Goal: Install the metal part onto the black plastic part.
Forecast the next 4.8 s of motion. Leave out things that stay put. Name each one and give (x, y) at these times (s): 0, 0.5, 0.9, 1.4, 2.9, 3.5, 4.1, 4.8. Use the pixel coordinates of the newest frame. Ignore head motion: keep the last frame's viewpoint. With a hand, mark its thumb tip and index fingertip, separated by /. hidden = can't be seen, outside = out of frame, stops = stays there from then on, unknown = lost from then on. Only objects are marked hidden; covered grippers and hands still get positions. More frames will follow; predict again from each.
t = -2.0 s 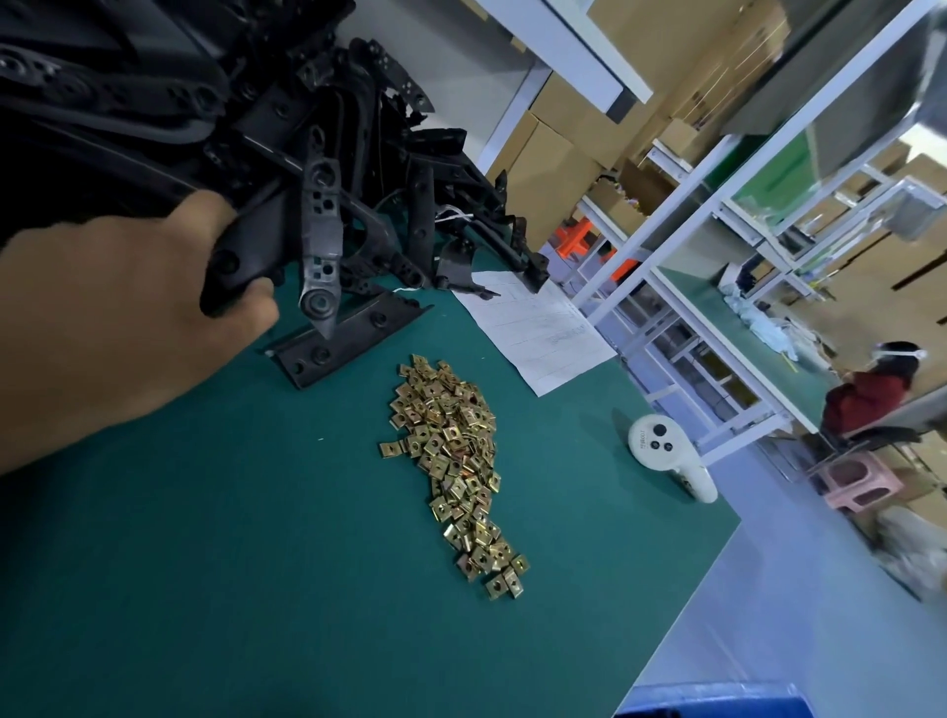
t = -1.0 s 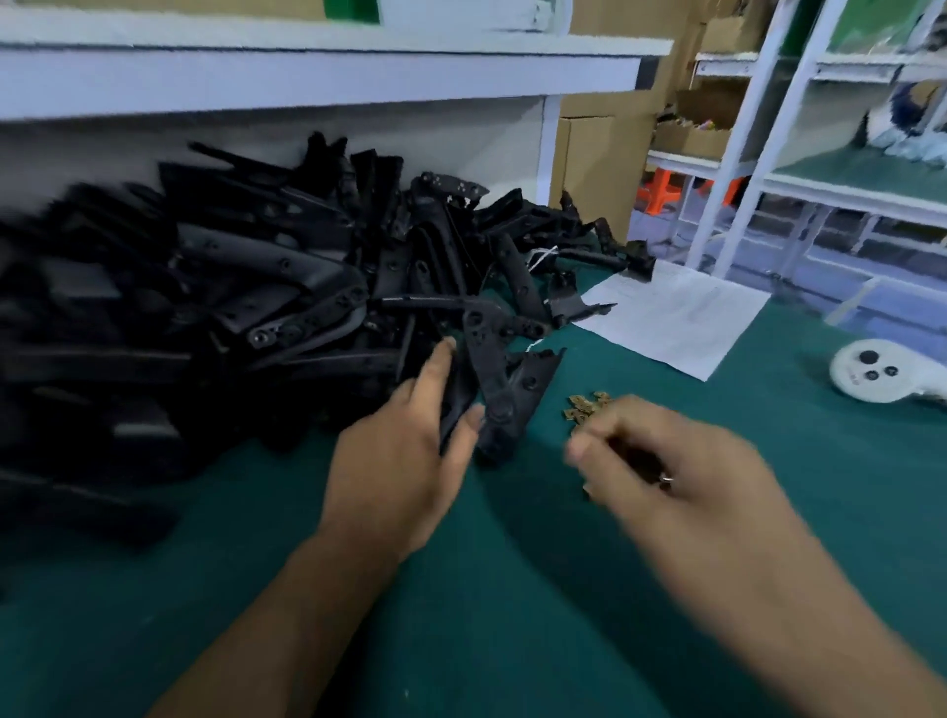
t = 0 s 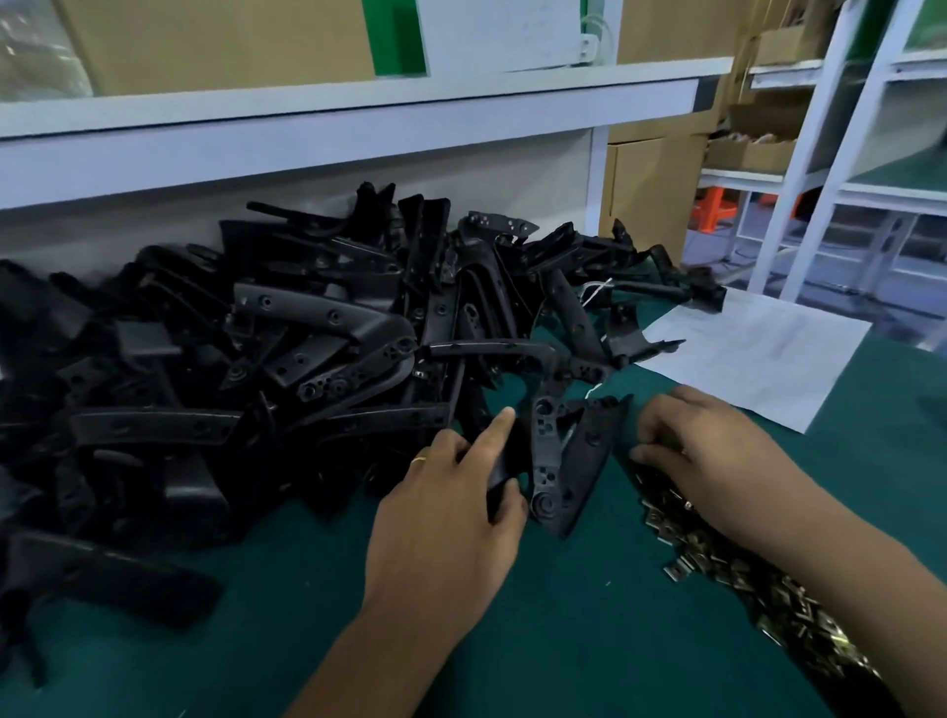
black angled plastic part: (540, 449) (539, 450) (540, 451) (545, 446) (552, 450) (561, 465) (561, 486) (550, 449)
brass metal clip: hidden hidden (616, 401) (581, 405) (563, 417) (571, 433) (574, 455) (554, 420)
left hand: (518, 472)/(499, 388) (517, 477)/(502, 396) (517, 473)/(503, 385) (520, 464)/(507, 379) (526, 472)/(523, 379) (525, 489)/(536, 407) (535, 490)/(558, 439) (528, 470)/(520, 371)
right hand: (634, 451)/(654, 453) (649, 448)/(662, 451) (627, 401)/(613, 389) (594, 405)/(580, 407) (581, 417)/(551, 429) (583, 425)/(545, 398) (587, 452)/(559, 422) (632, 479)/(640, 472)

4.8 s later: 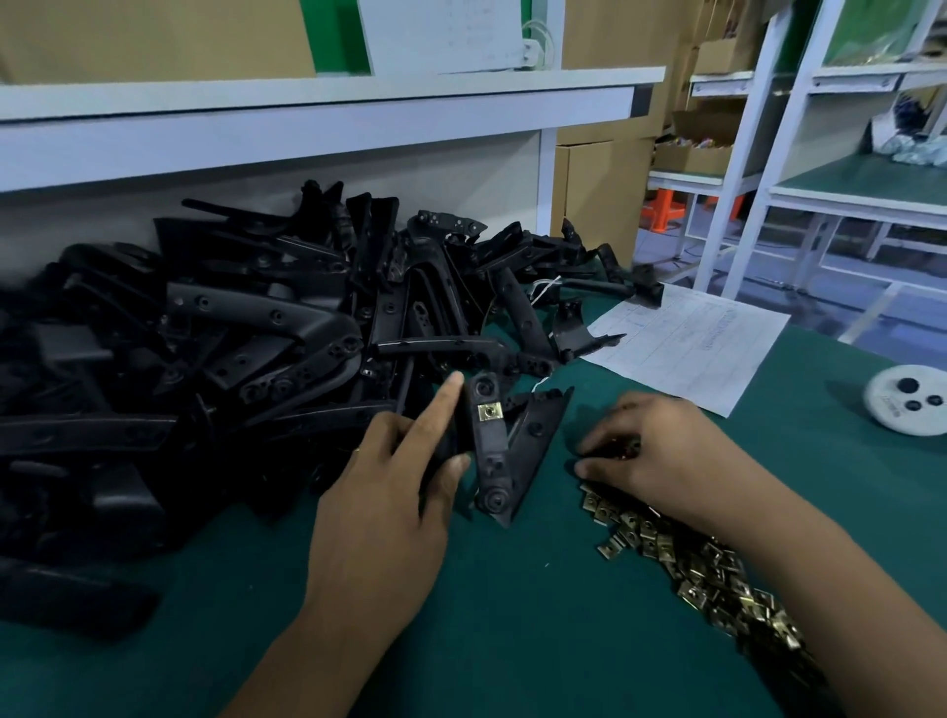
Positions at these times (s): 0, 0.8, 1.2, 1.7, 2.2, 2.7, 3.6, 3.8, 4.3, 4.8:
black angled plastic part: (487, 440) (479, 431) (478, 428) (476, 429) (482, 436) (483, 438) (494, 449) (494, 450) (480, 436) (450, 413)
brass metal clip: (490, 412) (480, 399) (477, 396) (475, 394) (484, 401) (486, 404) (499, 419) (499, 420) (482, 406) (444, 382)
brass metal clip: hidden (507, 427) (502, 429) (495, 445) (496, 455) (488, 462) (502, 473) (501, 472) (489, 457) (461, 433)
brass metal clip: hidden hidden hidden hidden hidden hidden hidden hidden (559, 400) (501, 433)
left hand: (467, 461)/(456, 366) (459, 457)/(441, 365) (453, 453)/(435, 365) (449, 457)/(439, 369) (451, 457)/(448, 369) (434, 478)/(448, 374) (465, 464)/(462, 375) (464, 465)/(459, 374) (450, 452)/(432, 365) (435, 449)/(408, 356)
right hand: (571, 466)/(579, 459) (522, 427)/(513, 417) (509, 434)/(504, 426) (507, 446)/(498, 440) (508, 457)/(499, 455) (498, 466)/(476, 458) (607, 444)/(606, 439) (610, 433)/(612, 436) (558, 412)/(554, 399) (510, 432)/(494, 441)

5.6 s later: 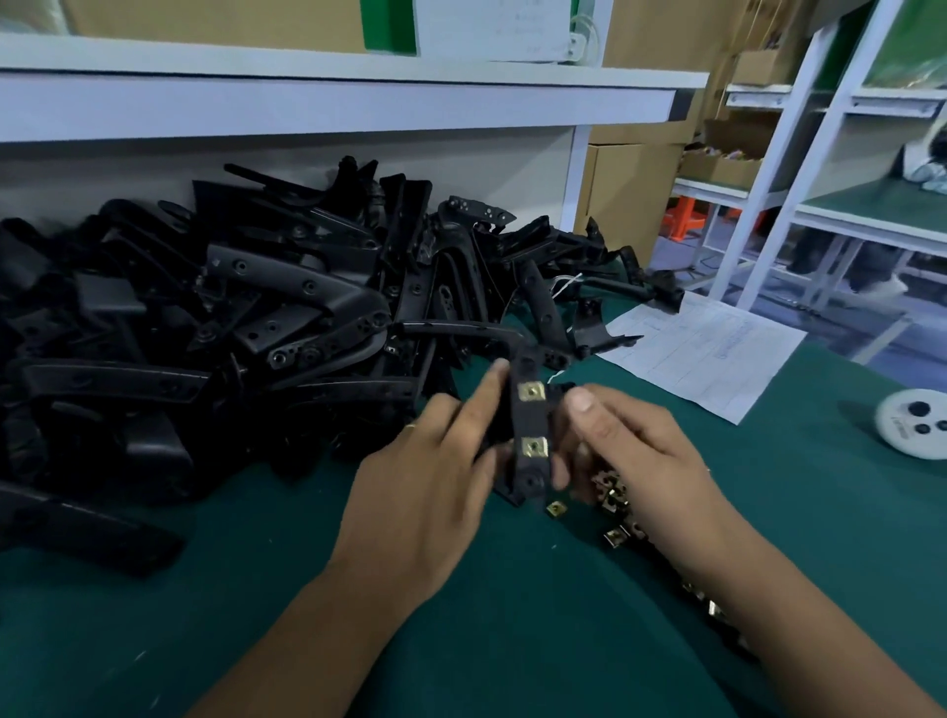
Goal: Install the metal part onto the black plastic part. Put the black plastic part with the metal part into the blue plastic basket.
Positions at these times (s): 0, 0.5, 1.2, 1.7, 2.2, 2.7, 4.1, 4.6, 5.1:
black angled plastic part: (530, 425) outside hidden hidden hidden hidden hidden hidden hidden
black angled plastic part: (550, 402) (550, 402) (614, 449) (479, 327) (490, 299) (509, 317) (514, 397) (494, 391) (490, 346)
brass metal clip: (531, 391) outside hidden hidden hidden hidden hidden hidden hidden
brass metal clip: (556, 509) (556, 509) (556, 509) (581, 406) (610, 283) (581, 338) (575, 396) (596, 410) (546, 341)
right hand: (571, 395)/(554, 446) outside unknown

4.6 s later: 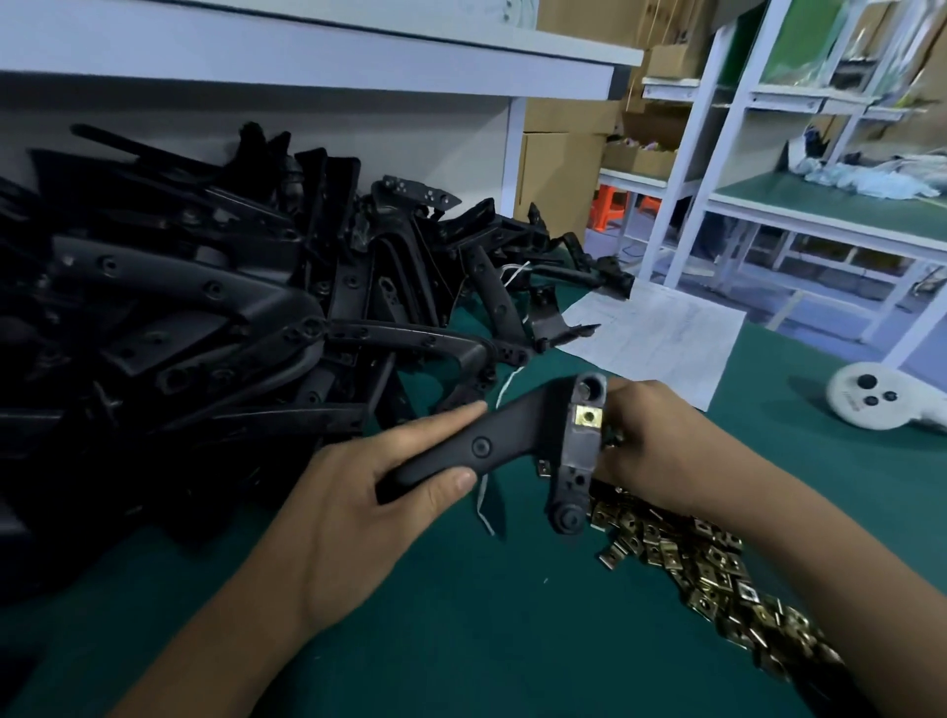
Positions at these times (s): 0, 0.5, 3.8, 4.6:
black angled plastic part: (521, 434) (480, 381) hidden hidden
black angled plastic part: (414, 340) (414, 340) (414, 340) (464, 307)
brass metal clip: (589, 417) (525, 339) hidden hidden
left hand: (468, 476)/(480, 400) (429, 438)/(429, 359) unknown
right hand: (563, 461)/(575, 460) (537, 462)/(540, 458) unknown

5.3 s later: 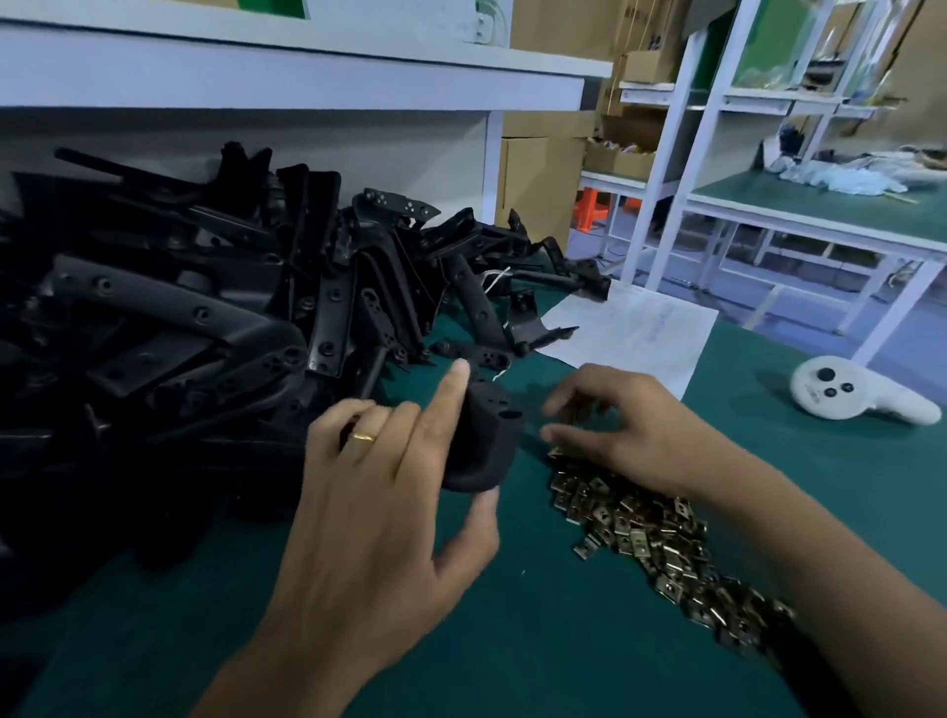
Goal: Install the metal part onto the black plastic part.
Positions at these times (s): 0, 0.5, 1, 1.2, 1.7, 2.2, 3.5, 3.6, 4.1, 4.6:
black angled plastic part: (473, 434) (441, 445) (469, 454) (487, 477) (504, 492) (459, 442) (478, 450) (479, 450) (490, 460) (490, 466)
brass metal clip: hidden hidden (556, 444) (555, 445) (543, 414) (529, 398) (515, 418) (515, 418) (503, 427) (498, 428)
left hand: (487, 479)/(457, 366) (519, 489)/(475, 423) (518, 484)/(502, 454) (557, 515)/(511, 454) (596, 576)/(540, 437) (536, 497)/(463, 385) (529, 512)/(473, 390) (530, 513)/(475, 390) (528, 525)/(481, 399) (545, 526)/(471, 421)
right hand: (546, 431)/(554, 414) (550, 451)/(560, 425) (559, 431)/(572, 432) (552, 448)/(569, 442) (551, 412)/(538, 408) (542, 409)/(536, 379) (528, 423)/(507, 400) (529, 422)/(505, 403) (520, 426)/(510, 422) (542, 447)/(544, 437)

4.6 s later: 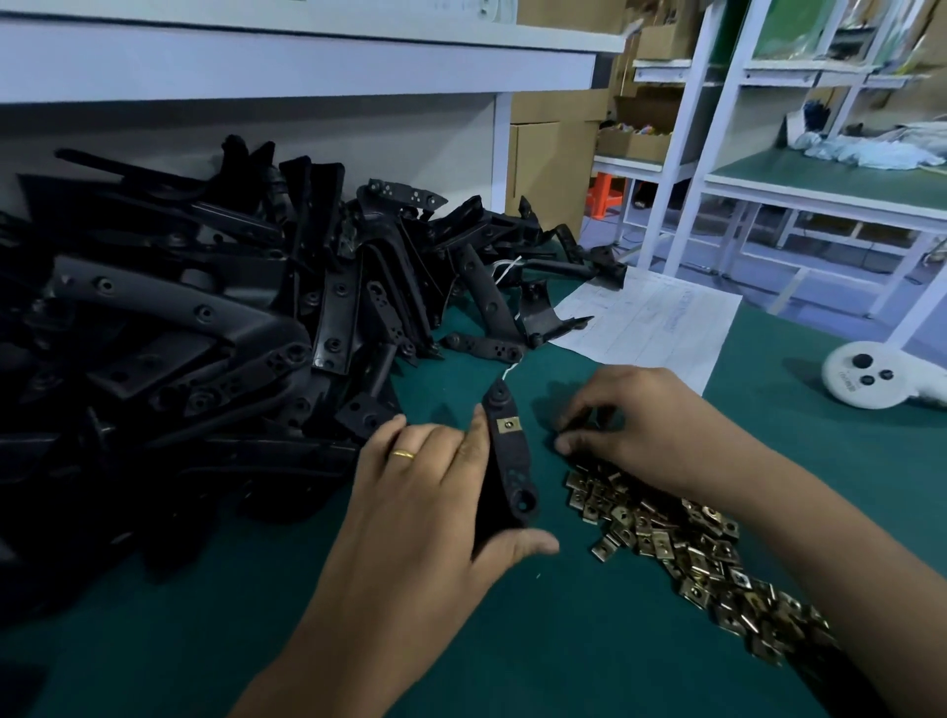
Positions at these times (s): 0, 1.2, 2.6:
black angled plastic part: (503, 462) (470, 417) (500, 424)
brass metal clip: (509, 425) (476, 387) (507, 391)
brass metal clip: hidden (505, 436) (514, 453)
left hand: (561, 528)/(481, 418) (511, 479)/(445, 370) (543, 491)/(479, 363)
right hand: (557, 443)/(559, 433) (520, 438)/(508, 417) (531, 383)/(519, 443)

